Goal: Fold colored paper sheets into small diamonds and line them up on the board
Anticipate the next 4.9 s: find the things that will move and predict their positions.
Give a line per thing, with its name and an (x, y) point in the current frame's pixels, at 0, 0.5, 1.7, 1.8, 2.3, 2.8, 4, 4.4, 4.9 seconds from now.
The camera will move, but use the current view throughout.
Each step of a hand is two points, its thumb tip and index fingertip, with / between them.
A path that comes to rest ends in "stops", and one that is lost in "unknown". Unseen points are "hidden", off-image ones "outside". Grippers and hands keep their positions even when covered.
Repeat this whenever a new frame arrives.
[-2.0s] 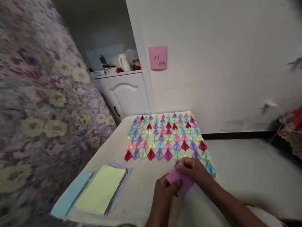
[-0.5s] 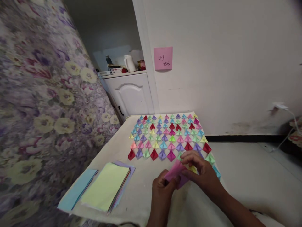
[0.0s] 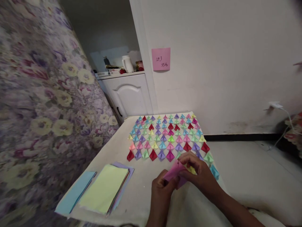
folded pink paper sheet: (176, 173) (176, 173) (178, 177) (178, 177) (168, 169) (168, 187) (174, 206) (172, 202) (170, 206)
left hand: (178, 177)/(176, 184) (177, 177)/(175, 184) (181, 179)/(179, 184) (181, 180)/(179, 184) (168, 171)/(169, 173) (169, 190)/(172, 190) (175, 211)/(172, 207) (171, 215)/(161, 200) outside/(162, 224)
right hand: (181, 171)/(182, 167) (184, 168)/(185, 164) (180, 171)/(181, 175) (180, 170)/(182, 174) (175, 180)/(174, 164) (180, 205)/(180, 191) (196, 226)/(195, 220) outside/(198, 224) outside/(199, 222)

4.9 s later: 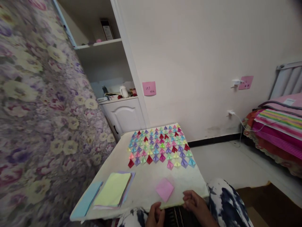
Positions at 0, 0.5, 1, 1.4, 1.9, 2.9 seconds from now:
folded pink paper sheet: (165, 189) (165, 189) (161, 184) (158, 181) (135, 185) (136, 184)
left hand: (164, 208)/(160, 205) (170, 207)/(169, 196) (158, 190)/(156, 182) (170, 194)/(172, 187) (141, 197)/(148, 186) (161, 177)/(143, 158)
right hand: (185, 201)/(184, 196) (186, 199)/(185, 196) (187, 200)/(185, 197) (186, 201)/(184, 197) (186, 200)/(184, 197) (192, 172)/(198, 146)

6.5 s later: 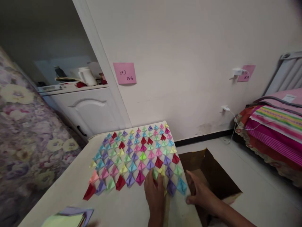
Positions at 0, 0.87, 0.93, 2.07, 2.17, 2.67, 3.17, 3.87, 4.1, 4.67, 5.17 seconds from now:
small bunch of paper diamonds: (169, 178) (184, 168) (189, 175) hidden hidden hidden hidden hidden hidden hidden hidden
bunch of colored paper diamonds: (158, 154) (158, 154) (158, 154) (158, 154) (158, 154) (158, 159) (161, 158) (164, 157) (164, 156) (183, 162) hidden
left hand: (159, 175)/(154, 169) (200, 162)/(200, 156) (184, 165)/(182, 158) (137, 186)/(134, 181) (141, 183)/(139, 178) (147, 176)/(144, 171) (153, 166)/(150, 161) (153, 152)/(149, 149) (154, 153)/(151, 148) (180, 155)/(180, 148) (165, 178)/(161, 168)

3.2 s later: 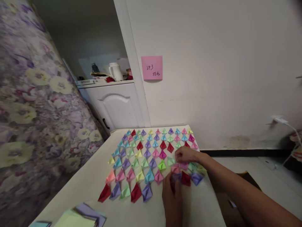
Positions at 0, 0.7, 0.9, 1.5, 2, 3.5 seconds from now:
bunch of colored paper diamonds: (184, 170) (187, 168) (188, 168) (217, 185) hidden hidden
left hand: (177, 181)/(172, 172) (176, 161)/(170, 155) (178, 162)/(174, 155) (218, 176)/(217, 165) (192, 201)/(186, 185) (190, 151)/(185, 142)
right hand: (180, 160)/(179, 161) (179, 151)/(176, 149) (178, 154)/(178, 153) (217, 165)/(218, 167) (204, 159)/(198, 152) (183, 128)/(182, 127)

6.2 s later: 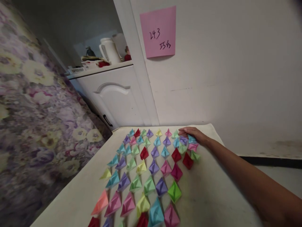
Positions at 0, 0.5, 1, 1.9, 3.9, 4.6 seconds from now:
pile of colored paper diamonds: (176, 164) (178, 173) (181, 182) (203, 198) outside hidden
right hand: (185, 130)/(180, 131) (193, 133)/(187, 132) (183, 134)/(178, 136) (199, 160)/(192, 163) outside outside

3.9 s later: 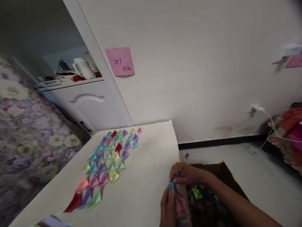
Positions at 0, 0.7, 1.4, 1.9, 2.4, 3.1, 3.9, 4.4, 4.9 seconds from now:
large pile of colored paper diamonds: (108, 162) (108, 162) (115, 166) (114, 162) (125, 167) (121, 169) (120, 178) (125, 180) (137, 179)
right hand: (174, 183)/(171, 182) (186, 172)/(184, 174) (147, 134)/(146, 133) (149, 132)/(147, 132) unknown

